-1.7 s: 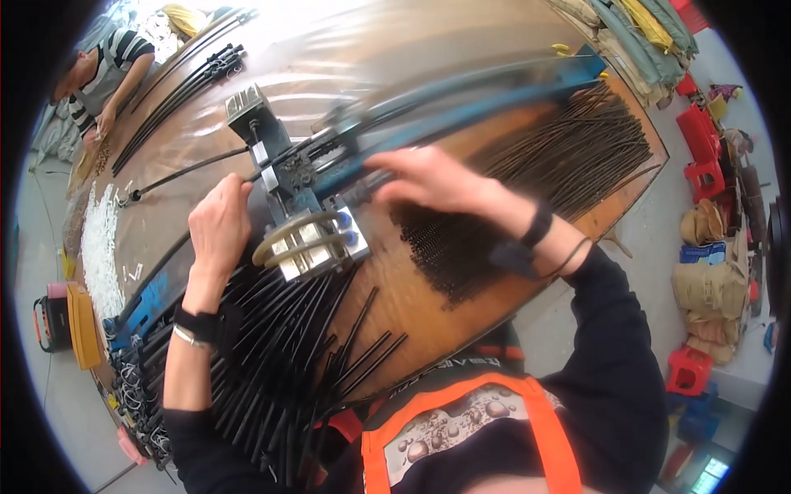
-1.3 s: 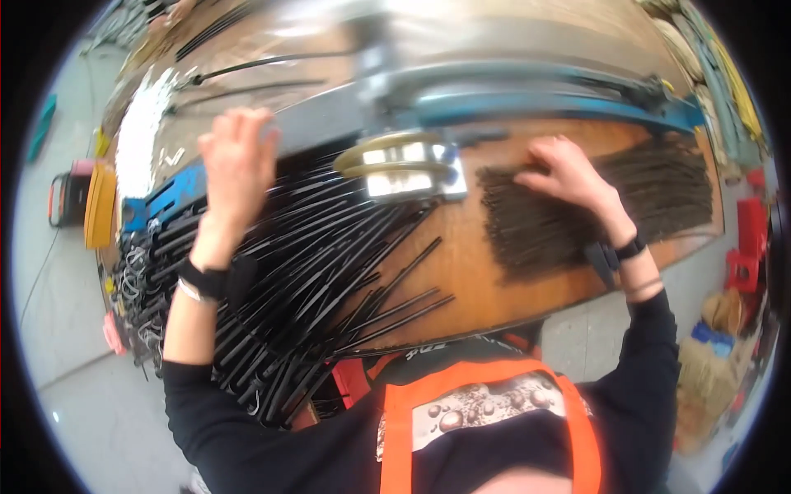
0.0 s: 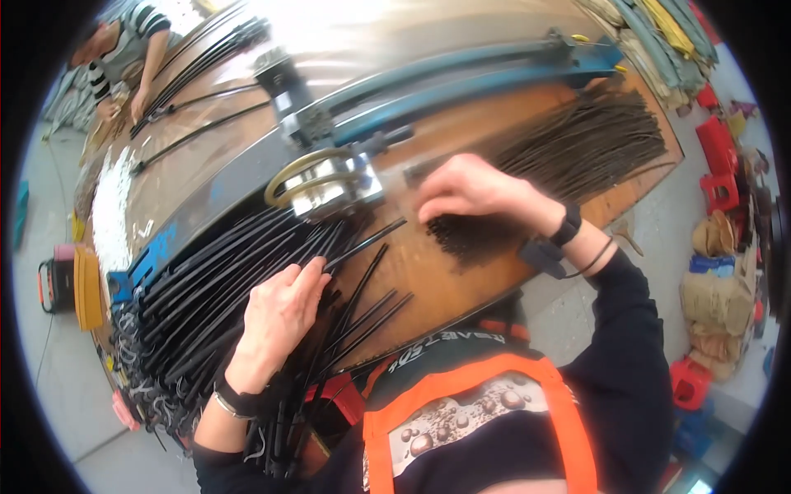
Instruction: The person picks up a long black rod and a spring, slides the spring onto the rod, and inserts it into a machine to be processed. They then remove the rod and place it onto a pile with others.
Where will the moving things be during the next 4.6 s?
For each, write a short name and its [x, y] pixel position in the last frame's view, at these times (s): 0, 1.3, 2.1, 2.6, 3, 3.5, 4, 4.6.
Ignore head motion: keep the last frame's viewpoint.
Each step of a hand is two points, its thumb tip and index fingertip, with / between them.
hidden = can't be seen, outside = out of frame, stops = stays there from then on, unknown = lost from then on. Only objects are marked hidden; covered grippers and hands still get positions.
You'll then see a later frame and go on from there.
long black rod: [266, 300] [231, 360] [240, 362] [205, 396] [196, 385] [202, 383] [211, 407] [434, 25]
long coil spring: [507, 185] [491, 237] [460, 264] hidden hidden hidden [306, 251] [561, 90]
left hand: [324, 279]/[318, 267] [370, 318]/[358, 305] [370, 319]/[366, 298] [163, 428]/[151, 433] [151, 427]/[139, 425] [135, 426]/[125, 419] [222, 388]/[210, 358] [446, 42]/[485, 13]
right hand: [424, 216]/[422, 203] [471, 255]/[455, 218] [403, 283]/[394, 271] [328, 320]/[323, 319] [330, 318]/[327, 315] [328, 314]/[324, 308] [252, 347]/[241, 329] [537, 80]/[540, 48]

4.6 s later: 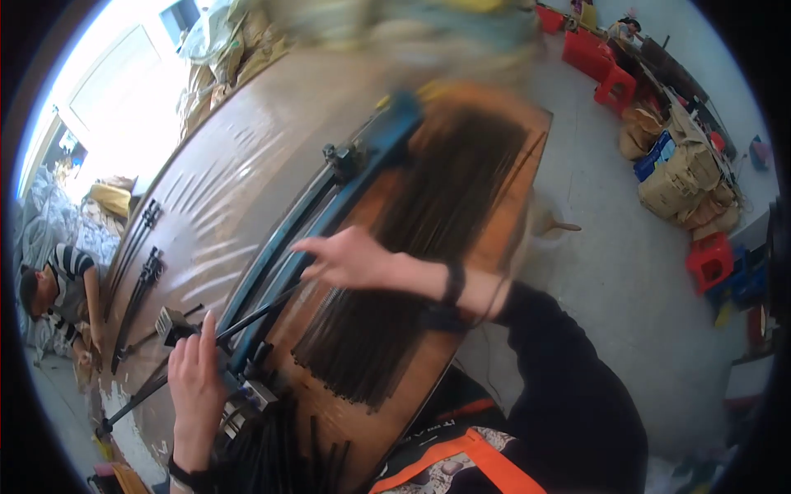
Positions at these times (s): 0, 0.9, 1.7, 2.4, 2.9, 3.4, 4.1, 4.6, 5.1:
long black rod: [198, 350] [206, 424] [152, 455] [178, 493] [193, 418] [197, 419] [204, 431] [162, 420] [160, 402]
long coil spring: [340, 253] [264, 349] [198, 363] [162, 412] [229, 350] [226, 347] hidden hidden hidden
left hand: [216, 341]/[215, 303] [202, 434]/[195, 414] [143, 474]/[134, 466] outside/[153, 492] [186, 434]/[183, 437] [185, 432]/[185, 437] [187, 423]/[188, 430] [171, 432]/[168, 433] [246, 487]/[238, 487]
right hand: [314, 265]/[299, 233] [258, 366]/[251, 354] [212, 361]/[205, 358] [184, 412]/[184, 405] [235, 333]/[238, 329] [235, 334]/[236, 331] [255, 406]/[244, 398] [289, 409]/[280, 396] [293, 434]/[291, 428]

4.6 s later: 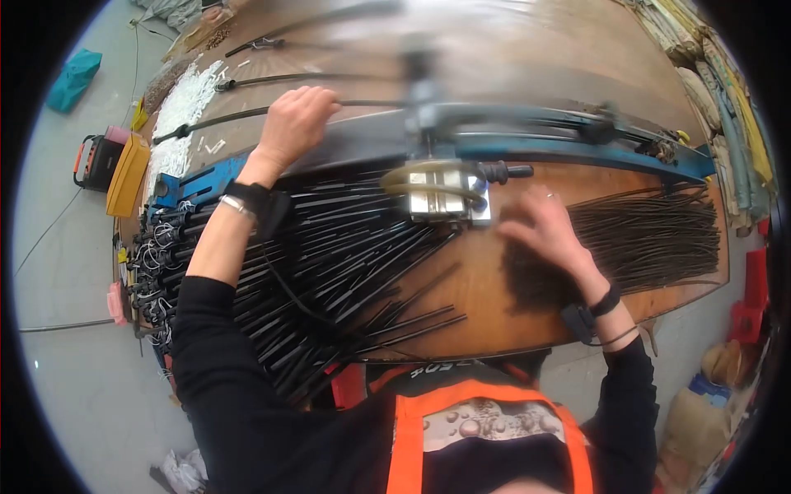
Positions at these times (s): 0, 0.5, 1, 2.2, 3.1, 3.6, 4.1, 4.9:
long black rod: [269, 110] [291, 91] [315, 73] stops
long black rod: hidden [281, 227] [275, 267] [372, 215] [450, 163] [478, 146] [542, 119] [418, 149]
long coil spring: hidden hidden [538, 241] [568, 217] [718, 235] [688, 214] [669, 186] [593, 200]
left hand: [337, 106]/[332, 104] [340, 241]/[330, 233] [336, 249]/[332, 235] [378, 221]/[413, 202] [600, 215]/[628, 194] [374, 253]/[399, 236] [560, 125]/[583, 119] [446, 156]/[487, 131]
right hand: [509, 221]/[514, 204] [493, 246]/[496, 239] [501, 238]/[506, 234] [505, 233]/[506, 221] [700, 234]/[686, 227] [650, 221]/[664, 181] [648, 167]/[667, 140] [557, 194]/[560, 165]

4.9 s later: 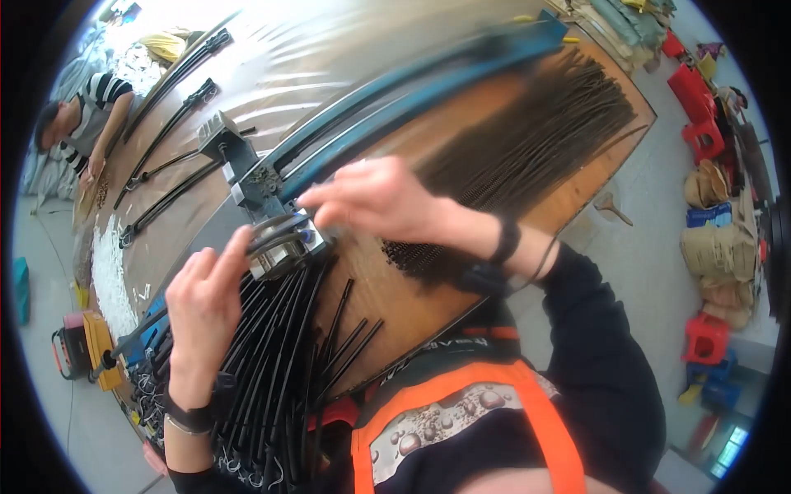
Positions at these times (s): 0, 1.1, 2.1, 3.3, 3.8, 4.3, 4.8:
long black rod: [204, 278] [118, 364] [146, 313] [170, 275] [142, 205] stops
long black rod: hidden hidden hidden hidden hidden [211, 374] [259, 349]
long coil spring: [365, 198] [141, 188] [299, 155] hidden hidden hidden hidden
left hand: [217, 272]/[224, 235] [120, 345]/[111, 334] [185, 262]/[182, 266] [206, 227]/[200, 236] [227, 319]/[215, 319] [230, 348]/[223, 348] [299, 328]/[293, 322]
right hand: [319, 227]/[307, 198] [189, 234]/[193, 224] [326, 130]/[338, 127] [314, 215]/[312, 202] [334, 242]/[340, 229] [335, 277]/[349, 267] [369, 273]/[367, 264]

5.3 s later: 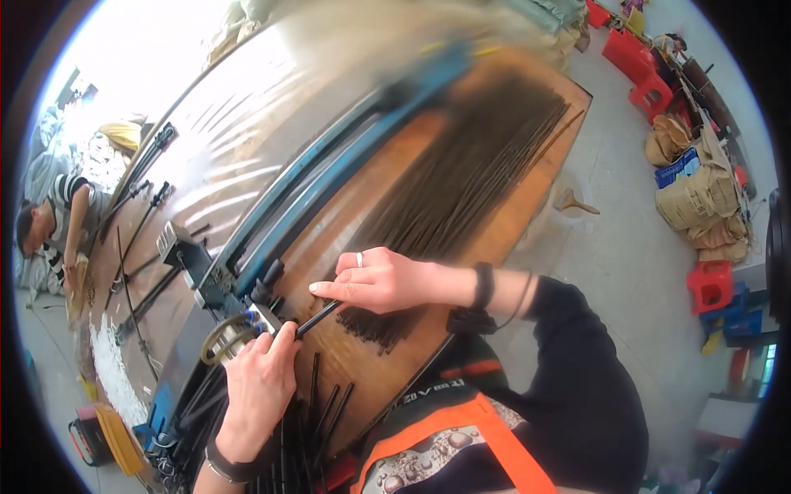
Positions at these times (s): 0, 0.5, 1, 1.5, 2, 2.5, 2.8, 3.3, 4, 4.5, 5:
long black rod: [247, 370] [209, 313] [206, 280] [209, 265] [198, 342] [137, 389] [137, 410] [153, 423] [178, 358] stops
long coil spring: [389, 253] [408, 193] [401, 159] [394, 153] [303, 260] [218, 250] [128, 276] [137, 331] [236, 259] [225, 252] hidden
left hand: [298, 346]/[294, 327] [304, 267]/[300, 261] [286, 227]/[295, 202] [275, 226]/[289, 194] [210, 342]/[222, 302] [126, 382]/[112, 368] [117, 416]/[107, 407] [135, 423]/[126, 416] [173, 357]/[171, 360] [178, 340]/[176, 349] [182, 322]/[180, 330]
right hand: [344, 306]/[313, 288] [344, 257]/[300, 219] [383, 181]/[364, 151] [381, 168]/[373, 136] [292, 268]/[275, 247] [244, 259]/[237, 249] [165, 315]/[162, 312] [171, 339]/[171, 338] [251, 241]/[254, 238] [245, 243]/[231, 237] [270, 305]/[264, 290]

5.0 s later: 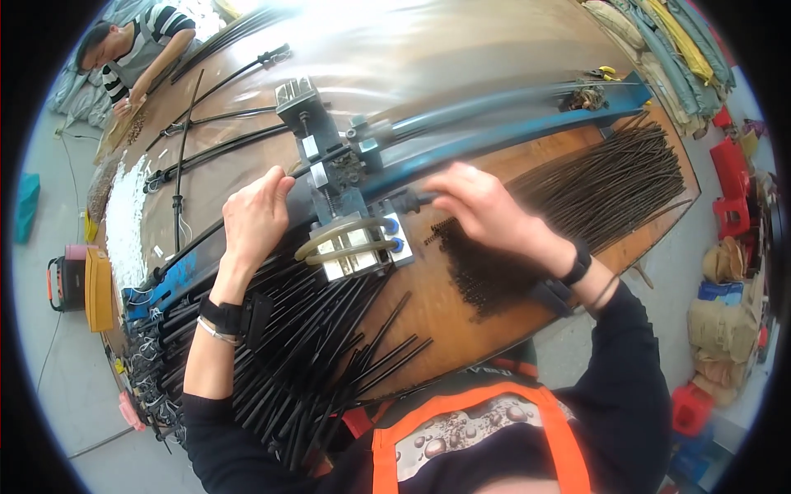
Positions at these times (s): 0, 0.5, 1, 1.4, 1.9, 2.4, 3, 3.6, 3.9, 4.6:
long black rod: [232, 216] [189, 203] [204, 190] [217, 181] [233, 170] [233, 170] [233, 170] [233, 170] hidden hidden
long black rod: hidden hidden [239, 332] [239, 358] [313, 343] [384, 187] [227, 205] [312, 264] [317, 265] [127, 283]
long coil spring: hidden hidden hidden hidden [493, 272] [555, 141] [478, 168] [513, 224] [526, 224] [294, 63]
left hand: [289, 177]/[276, 186] [230, 198]/[222, 195] [292, 323]/[276, 312] [289, 335]/[277, 331] [379, 321]/[367, 324] [384, 183]/[429, 139] [251, 199]/[276, 159] [325, 249]/[385, 200] [328, 259]/[381, 220] [138, 272]/[127, 257]
right hand: [435, 209]/[434, 189] [427, 251]/[428, 234] [412, 291]/[411, 279] [414, 312]/[411, 300] [425, 294]/[413, 277] [533, 157]/[541, 130] [508, 181]/[506, 172] [468, 225]/[471, 184] [490, 222]/[487, 186] [311, 154]/[307, 142]

